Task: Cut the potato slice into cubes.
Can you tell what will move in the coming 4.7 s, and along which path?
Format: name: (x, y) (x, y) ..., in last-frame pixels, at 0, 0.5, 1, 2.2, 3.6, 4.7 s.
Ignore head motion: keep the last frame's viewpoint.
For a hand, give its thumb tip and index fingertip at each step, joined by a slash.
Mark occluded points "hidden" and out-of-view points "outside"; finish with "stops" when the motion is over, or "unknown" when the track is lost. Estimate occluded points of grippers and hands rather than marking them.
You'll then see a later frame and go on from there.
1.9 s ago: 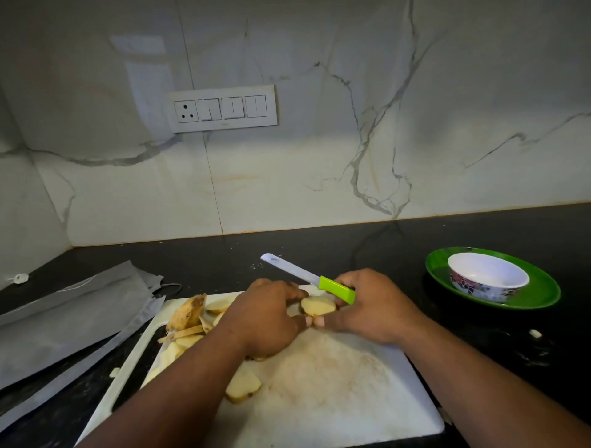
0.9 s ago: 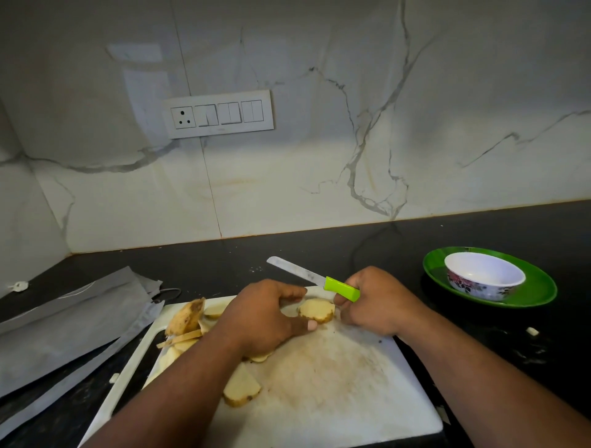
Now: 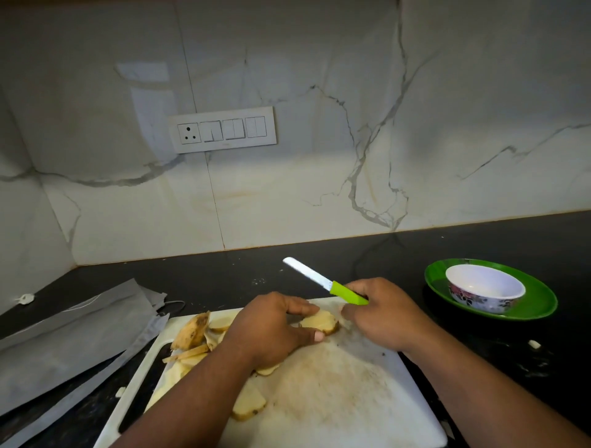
green-handled knife: (331, 286) (344, 324) (342, 327) (363, 347) (328, 327) (340, 353)
left hand: (325, 333)/(320, 306) (330, 322)/(326, 315) (335, 321)/(325, 313) (328, 321)/(325, 326) (324, 322)/(318, 331) (316, 323)/(315, 326)
right hand: (347, 308)/(340, 309) (354, 338)/(338, 295) (352, 342)/(339, 295) (381, 382)/(355, 313) (343, 358)/(328, 318) (352, 388)/(335, 333)

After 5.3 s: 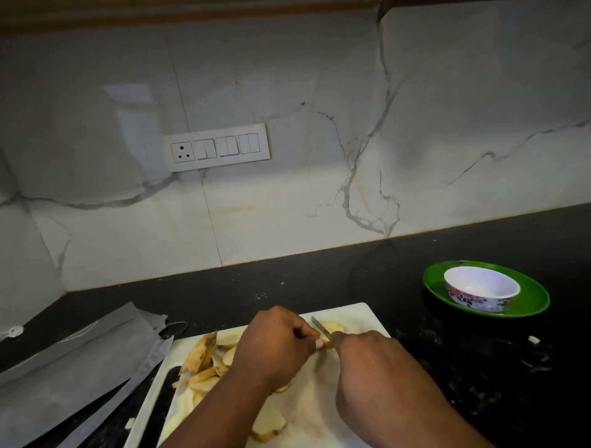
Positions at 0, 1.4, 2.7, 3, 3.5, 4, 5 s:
green-handled knife: (327, 333) (329, 349) (320, 317) (319, 342) (344, 355) (359, 358) (351, 357)
potato slice: (331, 331) (337, 336) (328, 342) (359, 348) stops
potato slice: hidden hidden (278, 370) (280, 368) (295, 346) (311, 357) (332, 351)
left hand: (323, 336)/(323, 338) (317, 338)/(319, 337) (303, 313)/(310, 311) (289, 394)/(291, 346) (315, 362)/(305, 323) (329, 370)/(318, 334) (331, 353)/(325, 340)
right hand: (341, 358)/(325, 329) (355, 376)/(329, 327) (336, 318)/(339, 322) (338, 355)/(313, 311) (359, 374)/(337, 318) (372, 372)/(351, 320) (360, 372)/(345, 335)

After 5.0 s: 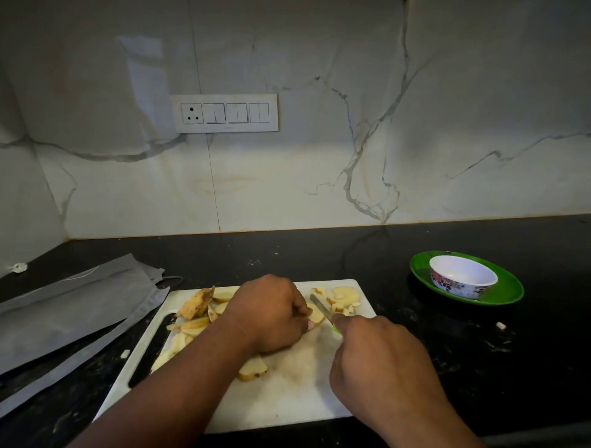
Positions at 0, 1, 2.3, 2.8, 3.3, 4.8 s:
green-handled knife: (331, 318) (344, 350) (331, 343) (315, 320) (328, 328) (319, 284)
left hand: (314, 316)/(310, 305) (315, 317)/(310, 312) (310, 321)/(303, 317) (305, 317)/(302, 316) (305, 320)/(300, 314) (301, 318)/(306, 284)
right hand: (337, 330)/(329, 299) (341, 378)/(334, 314) (326, 372)/(324, 310) (324, 352)/(317, 308) (322, 381)/(313, 321) (329, 306)/(345, 311)

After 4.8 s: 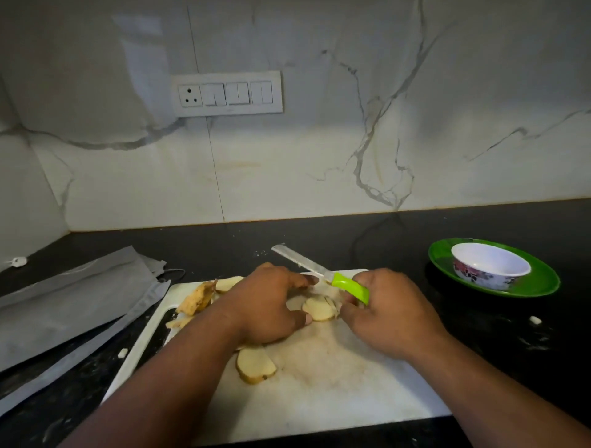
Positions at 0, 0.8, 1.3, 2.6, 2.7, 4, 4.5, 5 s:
green-handled knife: (331, 276) (319, 282) (319, 283) (364, 357) (372, 363) (348, 363) (330, 322) (346, 366)
left hand: (312, 314)/(316, 276) (320, 322)/(308, 286) (317, 321)/(314, 296) (328, 315)/(316, 298) (329, 315)/(317, 298) (318, 309)/(315, 308) (310, 311)/(314, 305) (312, 310)/(309, 305)
right hand: (343, 301)/(361, 305) (343, 311)/(339, 311) (341, 305)/(345, 310) (368, 378)/(352, 311) (374, 379)/(352, 311) (359, 424)/(327, 417) (324, 347)/(326, 293) (293, 395)/(329, 330)

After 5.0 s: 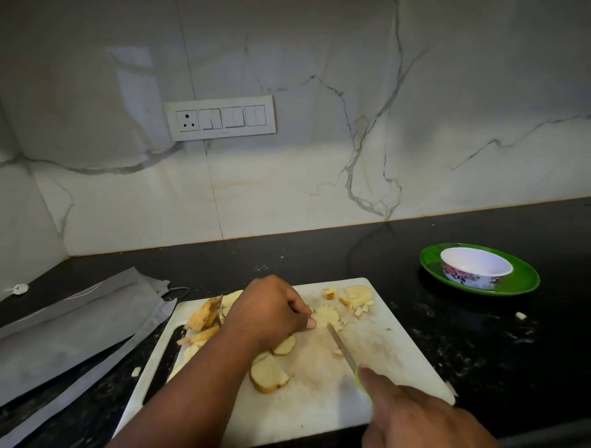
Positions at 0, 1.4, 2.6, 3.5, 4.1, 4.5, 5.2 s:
green-handled knife: (353, 365) (327, 328) (329, 330) (338, 353) (326, 344) (329, 322) (299, 309)
potato slice: (326, 319) (336, 312) (338, 312) stops
left hand: (315, 318)/(312, 314) (312, 312)/(313, 316) (319, 322)/(312, 268) (302, 289)/(307, 260) (279, 300)/(286, 291) (235, 271)/(249, 269) (217, 315)/(215, 303)
right hand: (309, 392)/(334, 335) (323, 355)/(323, 302) (323, 358)/(324, 305) (325, 387)/(317, 332) (334, 369)/(324, 315) (338, 339)/(325, 302) (320, 321)/(302, 303)

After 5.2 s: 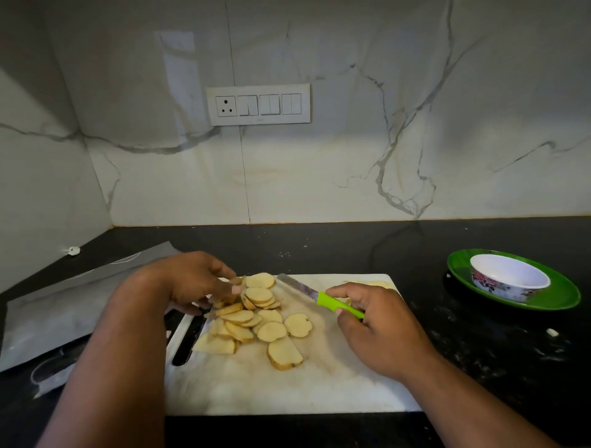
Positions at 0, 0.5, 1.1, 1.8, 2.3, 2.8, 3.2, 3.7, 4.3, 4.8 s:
green-handled knife: (319, 297) (318, 297) (317, 301) (361, 311) (351, 308) (349, 318) (358, 324) (352, 341) (338, 315) (341, 309)
potato slice: (232, 281) (231, 286) (225, 277) (323, 294) (322, 304) stops
left hand: (241, 294)/(240, 283) (247, 307)/(238, 288) (242, 297)/(241, 279) (328, 286)/(334, 264) (323, 307)/(319, 288) (325, 306)/(318, 290) (326, 306)/(319, 290) (325, 305)/(319, 293) (327, 303)/(313, 304) (321, 305)/(315, 305)
right hand: (338, 311)/(322, 292) (337, 309)/(323, 294) (335, 310)/(323, 292) (362, 326)/(359, 283) (356, 320)/(349, 275) (351, 338)/(342, 303) (354, 341)/(352, 290) (342, 354)/(343, 304) (336, 339)/(334, 297) (344, 323)/(336, 283)

